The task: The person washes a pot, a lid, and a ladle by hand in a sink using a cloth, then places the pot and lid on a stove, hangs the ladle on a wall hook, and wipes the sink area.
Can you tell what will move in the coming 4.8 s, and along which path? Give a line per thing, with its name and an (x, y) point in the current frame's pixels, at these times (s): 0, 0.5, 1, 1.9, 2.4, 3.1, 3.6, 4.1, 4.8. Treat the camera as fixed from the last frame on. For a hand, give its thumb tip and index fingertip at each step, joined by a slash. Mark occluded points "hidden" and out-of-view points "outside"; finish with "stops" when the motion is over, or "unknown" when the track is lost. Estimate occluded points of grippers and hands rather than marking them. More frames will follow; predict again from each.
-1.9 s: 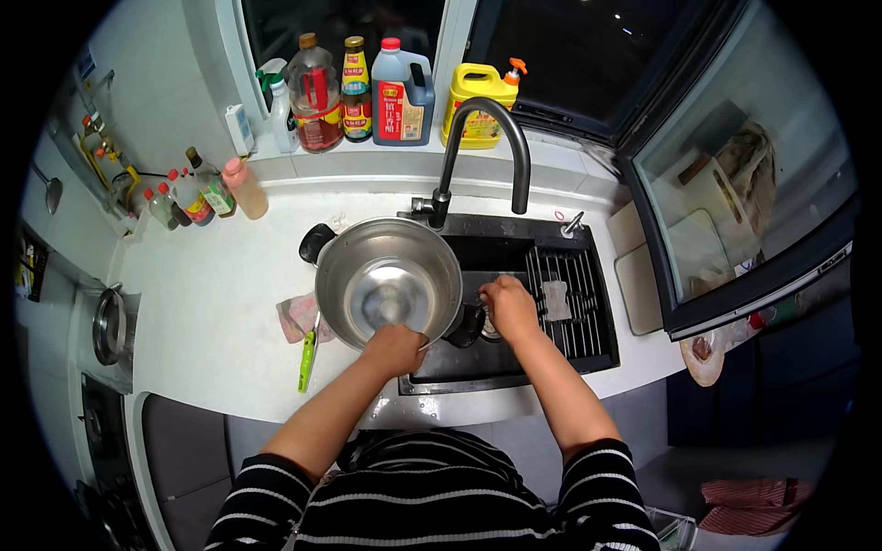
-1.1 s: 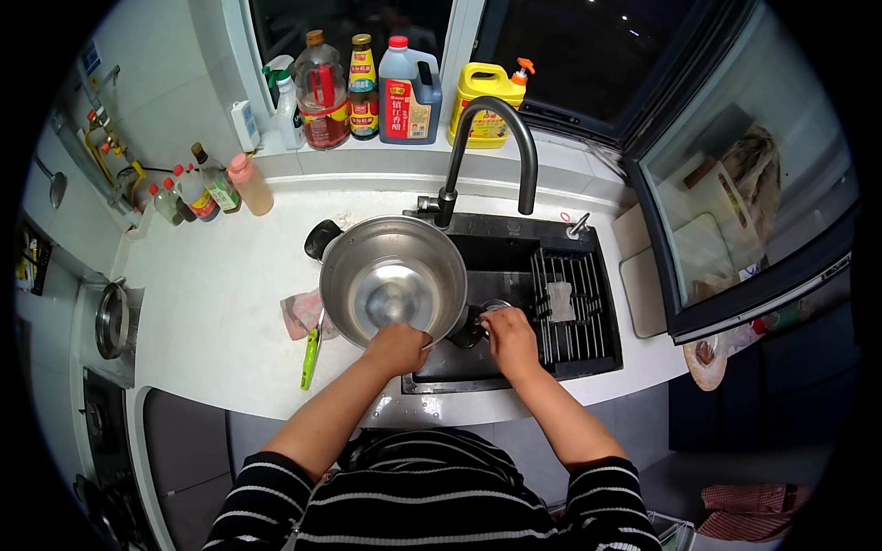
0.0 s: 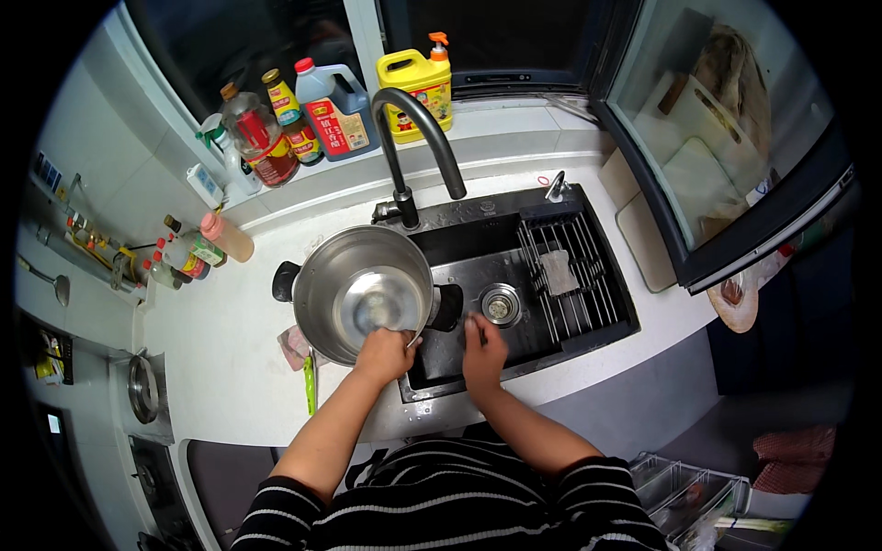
steel wool scrubber: (474, 324) (470, 295) (462, 305) (459, 262) (459, 268) (465, 270) (487, 292) (473, 325) (434, 334)
left hand: (418, 343)/(410, 344) (418, 337)/(407, 342) (429, 332)/(416, 338) (430, 333)/(427, 336) (434, 332)/(429, 334) (435, 336)/(426, 339) (432, 334)/(422, 337) (431, 337)/(418, 339) (365, 367)/(356, 358)
right hand: (469, 323)/(471, 316) (465, 292)/(466, 286) (466, 306)/(466, 297) (454, 262)/(461, 258) (456, 270)/(462, 262) (461, 273)/(468, 265) (480, 266)/(477, 272) (476, 293)/(463, 296) (406, 349)/(407, 348)

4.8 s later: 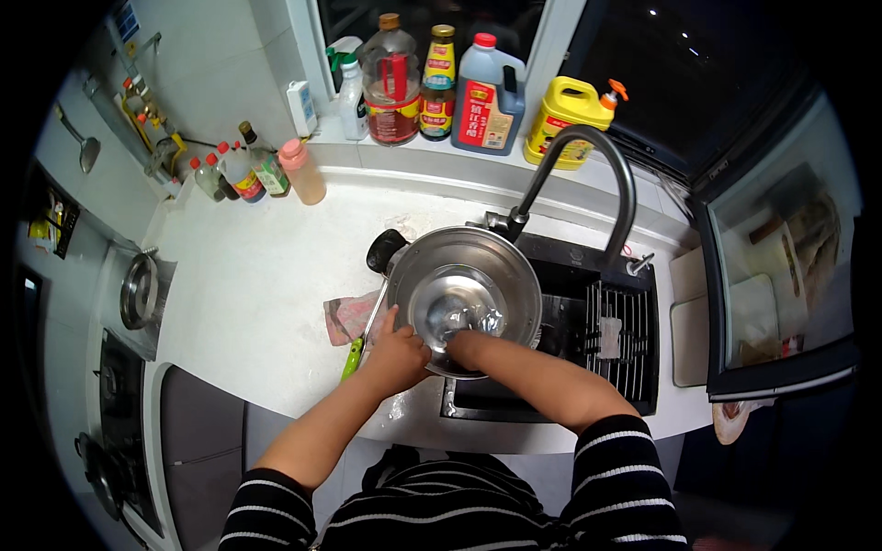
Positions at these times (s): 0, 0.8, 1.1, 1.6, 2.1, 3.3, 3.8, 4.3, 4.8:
steel pot with black handles: (463, 300) (465, 297) (466, 298) (496, 307) (535, 354) (551, 327) (549, 331) (556, 353) (552, 357)
steel wool scrubber: (495, 356) (449, 348) (466, 355) hidden hidden hidden hidden hidden hidden
left hand: (423, 369)/(418, 358) (434, 369)/(427, 357) (433, 372)/(424, 357) (452, 354)/(448, 353) (560, 362)/(536, 335) (522, 329)/(509, 319) (490, 269)/(475, 239) (489, 319)/(486, 322) (491, 338)/(482, 339)
right hand: (458, 359)/(456, 357) (451, 360)/(438, 356) (454, 362)/(467, 360) (495, 385)/(493, 373) (551, 368)/(547, 363) (553, 392)/(557, 378) (555, 400)/(561, 391) (582, 411)/(585, 405) (539, 405)/(532, 413)

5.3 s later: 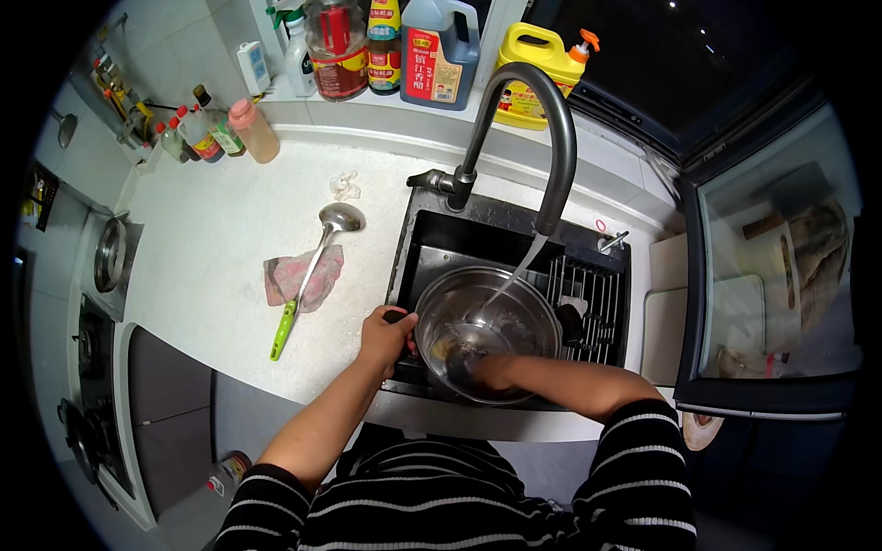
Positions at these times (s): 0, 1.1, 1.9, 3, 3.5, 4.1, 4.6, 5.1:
steel pot with black handles: (487, 335) (493, 342) (495, 343) (483, 332) (477, 330) (490, 339) (503, 329) (494, 315)
steel wool scrubber: (466, 366) (463, 278) hidden hidden hidden hidden hidden hidden
left hand: (416, 316)/(408, 315) (422, 320)/(413, 316) (419, 303)/(416, 310) (412, 321)/(406, 318) (407, 318)/(399, 314) (422, 317)/(407, 315) (431, 358)/(454, 332) (449, 347)/(460, 317)
right hand: (484, 384)/(481, 383) (452, 273)/(472, 277) (481, 271)/(496, 278) (532, 325)/(530, 307) (479, 375)/(482, 353) (490, 307)/(520, 302) (494, 289)/(503, 268) (485, 301)/(488, 276)

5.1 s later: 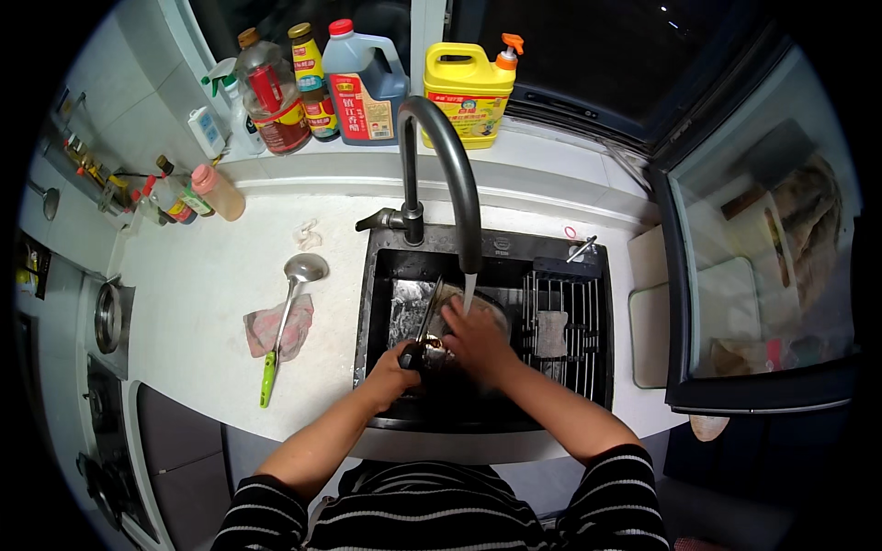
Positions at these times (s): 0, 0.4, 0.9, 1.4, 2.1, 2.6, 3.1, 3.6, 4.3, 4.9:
left hand: (419, 381)/(428, 350) (425, 386)/(435, 357) (430, 365)/(436, 348) (443, 359)/(450, 341) (440, 372)/(449, 350) (442, 376)/(451, 353) (443, 376)/(451, 350) (445, 379)/(452, 355) (445, 381)/(457, 357) (433, 354)/(437, 338)
right hand: (451, 331)/(451, 306) (453, 334)/(450, 316) (457, 349)/(455, 326) (461, 334)/(456, 321) (466, 342)/(461, 330) (477, 339)/(470, 329) (464, 342)/(474, 331) (469, 350)/(464, 337) (471, 342)/(462, 333) (473, 358)/(462, 345)

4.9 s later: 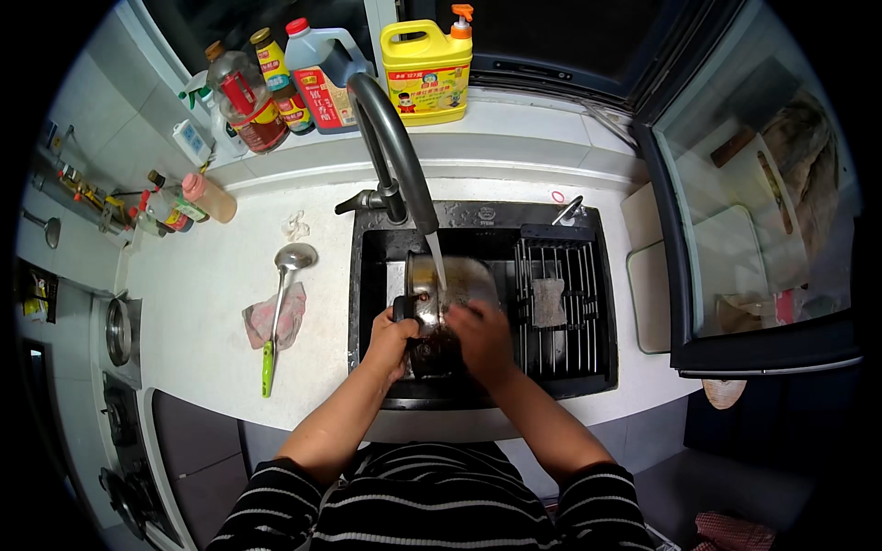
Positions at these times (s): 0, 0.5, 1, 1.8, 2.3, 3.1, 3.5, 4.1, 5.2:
steel pot with black handles: (452, 314) (457, 317) (458, 317) (450, 315) (450, 304) (467, 309) (461, 307) (463, 301) (472, 293)
left hand: (418, 328)/(421, 312) (425, 332)/(431, 313) (431, 335)/(437, 315) (413, 318)/(410, 308) (414, 296)/(423, 283) (418, 297)/(429, 287) (423, 299)/(430, 289) (421, 282)/(433, 274) (436, 275)/(445, 268)
right hand: (459, 329)/(446, 316) (454, 327)/(447, 313) (459, 316)/(451, 306) (473, 300)/(470, 292) (450, 318)/(443, 305) (452, 320)/(442, 307) (454, 313)/(443, 301) (450, 313)/(443, 301) (463, 299)/(461, 286)

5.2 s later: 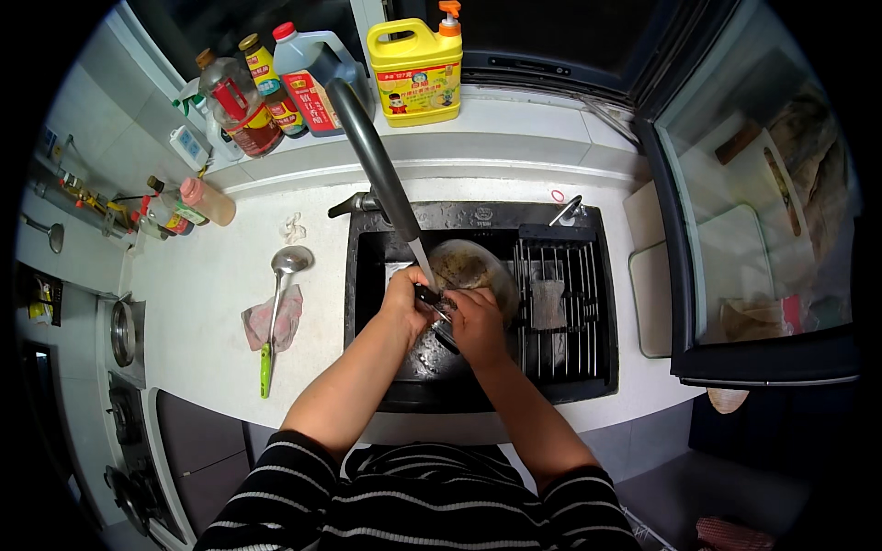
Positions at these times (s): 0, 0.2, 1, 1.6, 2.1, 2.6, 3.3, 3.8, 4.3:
steel pot with black handles: (466, 298) (461, 313) (455, 315) (464, 320) (464, 323) (459, 329) (448, 321) (441, 325) (443, 331)
steel wool scrubber: hidden (456, 298) (420, 308) (427, 300) (436, 297) (436, 300) hidden hidden hidden
left hand: (428, 279)/(438, 272) (425, 283)/(437, 286) (386, 270)/(428, 289) (397, 266)/(437, 287) (406, 266)/(441, 287) (408, 271)/(439, 291) (453, 340)/(453, 315) (461, 331)/(457, 311) (419, 327)/(416, 315)
right hand: (456, 304)/(454, 290) (450, 303)/(448, 288) (419, 317)/(415, 302) (429, 306)/(425, 291) (434, 299)/(432, 284) (432, 304)/(431, 289) (441, 321)/(436, 312) (439, 314)/(439, 311) (447, 287)/(446, 275)

